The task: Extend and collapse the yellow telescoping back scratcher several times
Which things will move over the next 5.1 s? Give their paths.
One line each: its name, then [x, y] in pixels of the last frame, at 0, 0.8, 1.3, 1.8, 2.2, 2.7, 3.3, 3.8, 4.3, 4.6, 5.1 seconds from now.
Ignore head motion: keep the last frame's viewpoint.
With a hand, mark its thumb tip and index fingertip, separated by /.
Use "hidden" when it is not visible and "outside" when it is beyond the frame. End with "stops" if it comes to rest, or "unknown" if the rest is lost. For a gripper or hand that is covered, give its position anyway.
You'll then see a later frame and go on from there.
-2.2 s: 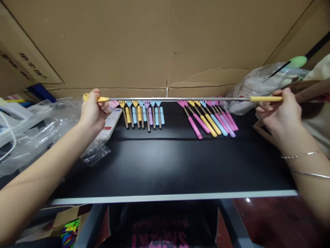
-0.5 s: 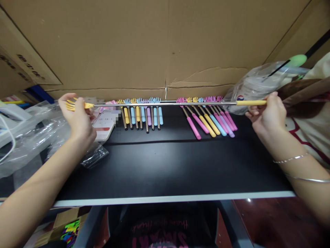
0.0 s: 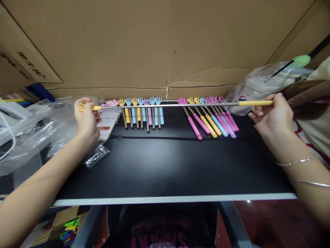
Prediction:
yellow telescoping back scratcher: [175, 105] [167, 107] [169, 107] [170, 106] [169, 106] [175, 111] [179, 120] [177, 130] stops
left hand: [95, 108]/[89, 101] [101, 105]/[97, 100] [113, 103]/[106, 103] [113, 105]/[103, 102] [111, 105]/[100, 102] [133, 117]/[122, 107] [143, 130]/[142, 118] [148, 134]/[146, 128] [148, 137]/[148, 130] [147, 134]/[147, 126] [149, 136]/[150, 128]
right hand: [271, 97]/[270, 100] [244, 103]/[248, 104] [239, 107]/[247, 105] [245, 105]/[253, 101] [247, 104]/[256, 100] [229, 107]/[236, 107] [213, 120]/[218, 119] [202, 135]/[201, 134] [202, 134]/[199, 135] [203, 133]/[199, 133] [201, 136]/[200, 134]

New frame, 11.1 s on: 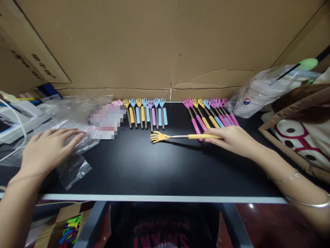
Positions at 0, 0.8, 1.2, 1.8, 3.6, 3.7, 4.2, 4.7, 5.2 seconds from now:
yellow telescoping back scratcher: [186, 136] [186, 136] [186, 137] [186, 133] [177, 113] [178, 113] [179, 119] [182, 133] [185, 134]
bunch of clear plastic bags: [63, 128] [60, 127] [63, 126] [54, 129] stops
left hand: [82, 137]/[79, 131] [53, 107]/[47, 110] [69, 110]/[60, 109] [167, 134]/[165, 132] [85, 113]/[82, 115] [86, 113]/[83, 115] [118, 119]/[118, 116] [161, 134]/[156, 132] [171, 137]/[167, 136]
right hand: [205, 141]/[203, 140] [205, 140]/[204, 140] [206, 140]/[205, 140] [207, 138]/[205, 135] [275, 119]/[278, 117] [273, 120]/[277, 120] [249, 123]/[256, 126] [210, 137]/[216, 134] [202, 136]/[207, 132]

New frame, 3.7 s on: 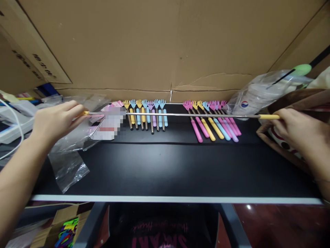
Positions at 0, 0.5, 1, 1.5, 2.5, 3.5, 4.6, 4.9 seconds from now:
yellow telescoping back scratcher: [178, 115] [179, 121] [182, 134] [185, 136] [181, 128] [180, 116] [184, 127] [187, 127]
left hand: [87, 114]/[84, 116] [119, 120]/[119, 117] [162, 135]/[157, 133] [171, 139]/[167, 137] [159, 125]/[153, 127] [95, 114]/[97, 119] [162, 128]/[151, 129] [174, 129]/[164, 130]
right hand: [270, 123]/[274, 123] [247, 125]/[253, 128] [210, 138]/[215, 136] [202, 138]/[207, 134] [193, 130]/[203, 129] [253, 120]/[270, 123] [198, 130]/[210, 131] [188, 130]/[195, 130]

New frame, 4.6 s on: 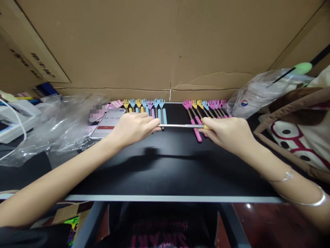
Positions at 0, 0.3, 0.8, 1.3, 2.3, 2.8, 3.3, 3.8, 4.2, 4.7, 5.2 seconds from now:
yellow telescoping back scratcher: [183, 126] [186, 126] [186, 127] [179, 119] [184, 121] [185, 128] [184, 129] [182, 121] [181, 123] [183, 124] [186, 124]
left hand: [161, 127]/[150, 128] [173, 128]/[163, 129] [166, 126]/[156, 126] [100, 114]/[88, 117] [138, 119]/[129, 120] [173, 129]/[164, 130] [158, 128]/[150, 130] [101, 117]/[92, 119] [96, 118]/[86, 121] [98, 121]/[92, 120] [110, 121]/[108, 120]
right hand: [197, 129]/[209, 131] [187, 129]/[194, 129] [193, 127]/[198, 129] [262, 120]/[269, 124] [225, 122]/[232, 125] [187, 128]/[191, 131] [204, 130]/[210, 131] [257, 129]/[265, 130] [258, 131]/[267, 130] [261, 129]/[278, 132] [251, 129]/[268, 130]

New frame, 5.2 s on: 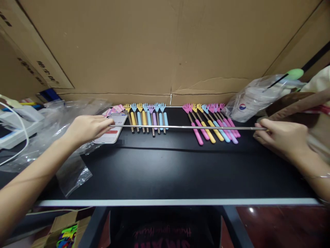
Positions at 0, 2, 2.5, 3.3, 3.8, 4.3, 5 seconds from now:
yellow telescoping back scratcher: [187, 127] [183, 135] [183, 138] [183, 138] [184, 134] [183, 119] [179, 118]
left hand: [113, 125]/[111, 125] [166, 134]/[161, 132] [167, 134]/[160, 134] [167, 133]/[161, 134] [158, 131]/[152, 132] [106, 114]/[102, 115] [95, 112]/[93, 111]

